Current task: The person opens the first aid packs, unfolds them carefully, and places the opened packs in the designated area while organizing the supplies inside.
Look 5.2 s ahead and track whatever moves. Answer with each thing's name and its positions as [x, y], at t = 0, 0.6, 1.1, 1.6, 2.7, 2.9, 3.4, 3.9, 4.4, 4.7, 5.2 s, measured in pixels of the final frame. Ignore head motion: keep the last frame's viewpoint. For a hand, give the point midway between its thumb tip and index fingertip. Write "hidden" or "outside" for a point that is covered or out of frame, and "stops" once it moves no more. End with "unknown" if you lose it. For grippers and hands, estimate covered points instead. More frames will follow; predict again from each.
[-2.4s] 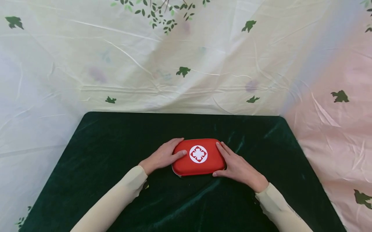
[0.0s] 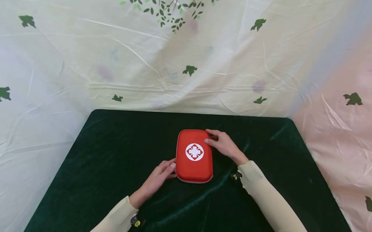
red first aid case: [194, 156] [195, 156] [195, 155] [197, 154] [203, 153] [205, 153] [210, 155] stops
left hand: [178, 161] [179, 159] [177, 154] [181, 152] [211, 154] [213, 156] [189, 145] [184, 150] [183, 156] [183, 157] unknown
right hand: [207, 135] [206, 135] [208, 135] [211, 140] [223, 133] [226, 134] [235, 136] [239, 137] [241, 138] stops

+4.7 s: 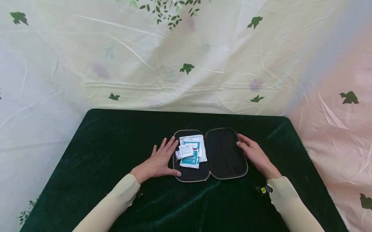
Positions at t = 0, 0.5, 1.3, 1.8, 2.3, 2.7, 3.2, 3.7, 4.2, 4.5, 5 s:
small white square packet: [186, 151] [186, 151] [186, 151] [186, 151] [186, 151] [187, 149] [190, 150] [193, 149] [204, 148] [208, 148] [221, 149]
right hand: [238, 137] [239, 138] [234, 134] [217, 136] [203, 139] [196, 142] [194, 144] [197, 145] [207, 143] [212, 144] [225, 145]

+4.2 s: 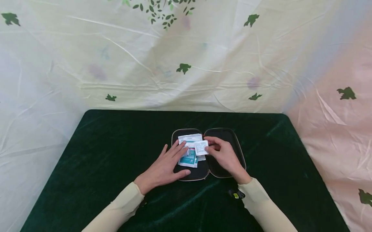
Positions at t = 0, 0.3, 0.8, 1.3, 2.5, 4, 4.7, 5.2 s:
small white square packet: [202, 148] [206, 148] [219, 149] [227, 151] [238, 163] [229, 162] [227, 163] [225, 166]
left hand: [190, 159] [193, 159] [201, 165] [208, 170] [212, 178] unknown
right hand: [205, 142] [210, 143] [223, 144] [232, 146] [242, 157] [232, 156] [232, 158] [230, 160]

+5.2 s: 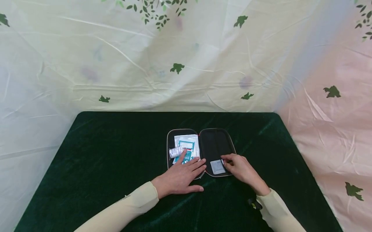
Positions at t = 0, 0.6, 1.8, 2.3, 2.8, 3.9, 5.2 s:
teal and white sachet: [185, 150] [185, 150] [185, 150] [188, 152] [192, 150] [217, 140] [226, 141]
right hand: [223, 161] [226, 158] [195, 148] [192, 148] [196, 146] [224, 137] [231, 139]

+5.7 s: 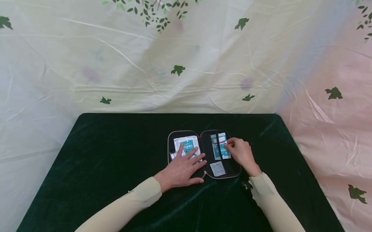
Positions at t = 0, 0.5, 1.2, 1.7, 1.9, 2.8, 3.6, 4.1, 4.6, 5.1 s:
teal and white sachet: [220, 146] [214, 147] [210, 146] [207, 144] stops
teal and white sachet: [188, 148] [188, 148] [188, 148] [188, 148] [188, 148] [188, 148] [188, 152] [191, 151] [199, 149] [212, 145]
small white bandage roll: [174, 155] [174, 155] [174, 155] hidden hidden [179, 156] [182, 157] [183, 157] [182, 157] [179, 157]
right hand: [227, 143] [221, 143] [219, 144] [220, 140] [219, 140] [197, 146] [194, 146] [196, 145] [204, 141] [219, 137]

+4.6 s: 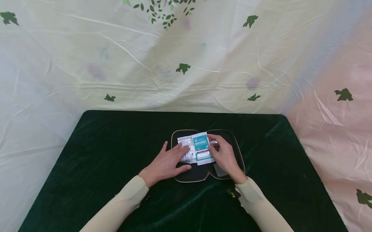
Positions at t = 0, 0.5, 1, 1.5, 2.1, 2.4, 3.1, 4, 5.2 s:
teal and white sachet: [203, 149] [216, 145] [227, 143] [234, 141] [232, 144] [231, 145] [224, 147] [218, 148] [216, 148]
small white bandage roll: [185, 156] [183, 156] [180, 156] stops
left hand: [191, 156] [197, 156] [208, 165] [210, 169] unknown
right hand: [208, 141] [223, 137] [235, 136] [243, 134] [239, 137] [236, 137] [230, 140] [225, 140] [226, 139]

